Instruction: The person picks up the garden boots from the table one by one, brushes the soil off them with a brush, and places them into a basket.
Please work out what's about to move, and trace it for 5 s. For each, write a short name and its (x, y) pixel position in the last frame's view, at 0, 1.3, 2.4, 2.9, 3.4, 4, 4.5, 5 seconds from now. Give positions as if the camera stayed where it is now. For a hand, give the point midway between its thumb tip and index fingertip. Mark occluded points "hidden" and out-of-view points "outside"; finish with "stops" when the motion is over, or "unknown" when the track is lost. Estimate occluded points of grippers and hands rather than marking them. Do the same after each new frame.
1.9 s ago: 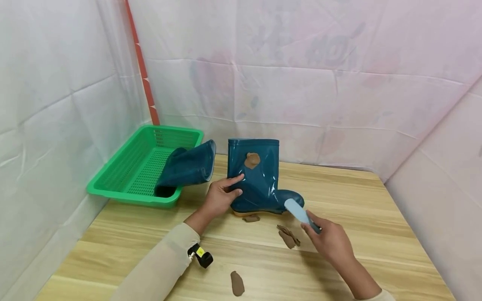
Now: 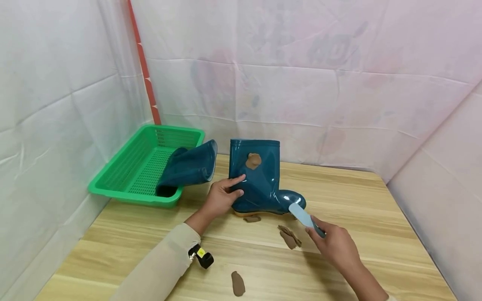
light blue brush: (305, 218) (302, 228) (290, 191) (278, 169) (272, 171) (277, 173) (268, 174) (273, 177)
left hand: (248, 185) (248, 185) (248, 186) (249, 186) (248, 186) (245, 171) stops
right hand: (315, 225) (312, 233) (300, 197) (287, 173) (280, 176) (286, 177) (277, 180) (282, 183)

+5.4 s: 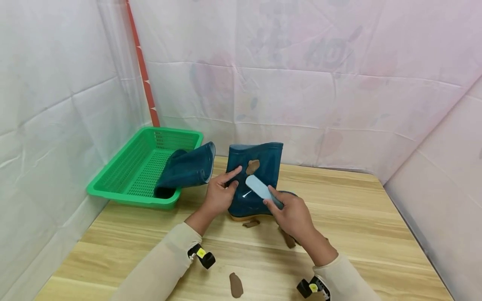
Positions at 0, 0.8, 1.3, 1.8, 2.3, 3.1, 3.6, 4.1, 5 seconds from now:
light blue brush: (263, 191) (270, 182) (265, 191) (262, 191) (261, 185) (262, 189) (262, 191) (263, 187) (267, 189)

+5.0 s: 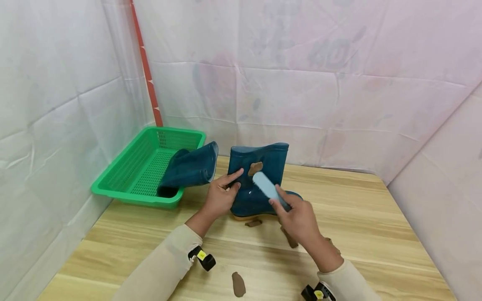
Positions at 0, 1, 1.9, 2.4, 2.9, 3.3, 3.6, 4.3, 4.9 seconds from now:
light blue brush: (270, 189) (262, 196) (276, 181) (274, 182) (266, 189) (267, 189) (276, 175) (269, 184) (269, 186)
right hand: (278, 195) (272, 199) (283, 190) (281, 191) (277, 194) (276, 194) (284, 183) (280, 190) (277, 194)

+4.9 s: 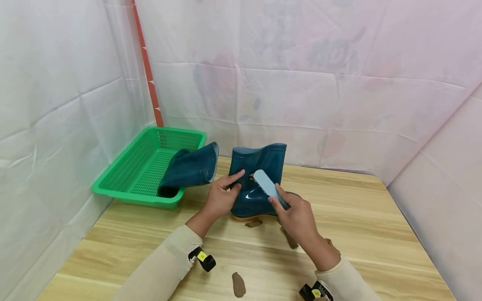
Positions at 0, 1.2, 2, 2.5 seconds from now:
teal rubber boot: (258, 186) (258, 184) (255, 177) (257, 169)
light blue brush: (270, 187) (292, 199) (308, 214) (309, 215)
round brown soil clump: (253, 176) (301, 256) stops
left hand: (246, 178) (245, 175) (246, 174) (247, 164)
right hand: (278, 194) (302, 206) (317, 219) (318, 221)

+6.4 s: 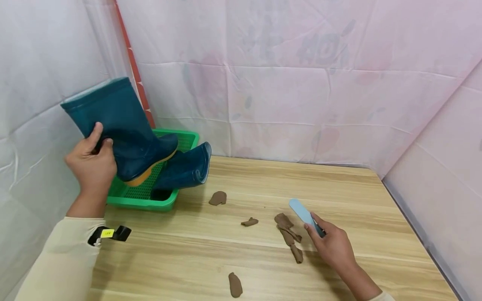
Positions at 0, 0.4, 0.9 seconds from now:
teal rubber boot: (123, 135) (117, 141) (114, 147)
left hand: (102, 130) (99, 136) (99, 142)

